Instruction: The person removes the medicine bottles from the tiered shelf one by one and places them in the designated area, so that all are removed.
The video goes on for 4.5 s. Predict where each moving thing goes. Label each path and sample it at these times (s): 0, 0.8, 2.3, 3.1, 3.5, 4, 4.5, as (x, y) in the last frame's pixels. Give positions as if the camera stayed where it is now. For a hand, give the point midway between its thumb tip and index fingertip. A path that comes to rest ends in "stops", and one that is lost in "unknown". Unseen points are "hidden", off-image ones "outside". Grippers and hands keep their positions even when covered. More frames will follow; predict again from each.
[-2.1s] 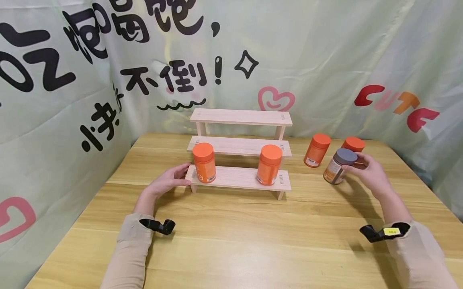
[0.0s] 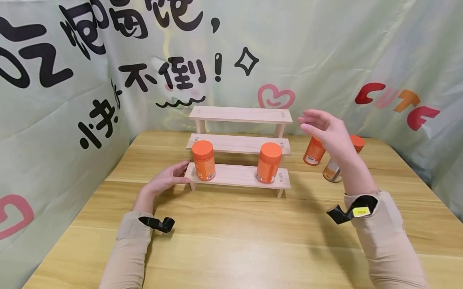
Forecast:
orange medicine bottle: (204, 161) (204, 161) (204, 161) (206, 158) (215, 149) (237, 135) (265, 125)
right hand: (306, 119) (243, 133) (205, 152) (208, 148) (217, 137) (241, 120) (271, 109)

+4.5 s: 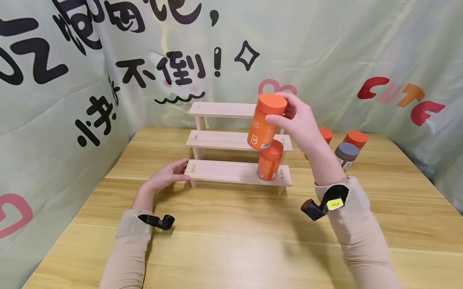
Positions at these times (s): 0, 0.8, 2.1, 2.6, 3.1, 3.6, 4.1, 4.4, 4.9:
orange medicine bottle: (266, 121) (320, 128) (333, 171) (334, 176) stops
right hand: (272, 105) (330, 113) (343, 160) (344, 167) (344, 168) (345, 168) (351, 164) (352, 152) (317, 148)

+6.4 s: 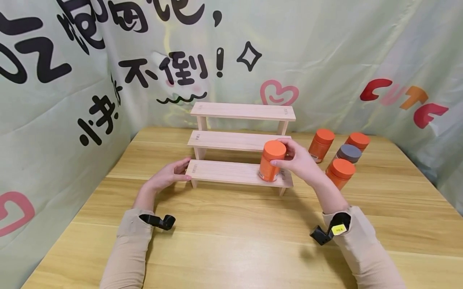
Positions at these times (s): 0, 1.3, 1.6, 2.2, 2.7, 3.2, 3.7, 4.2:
orange medicine bottle: (272, 161) (301, 156) (316, 151) (350, 140) (382, 140) (396, 161) (386, 176) (377, 181)
right hand: (276, 151) (308, 145) (323, 139) (363, 127) (397, 128) (411, 149) (399, 166) (387, 173)

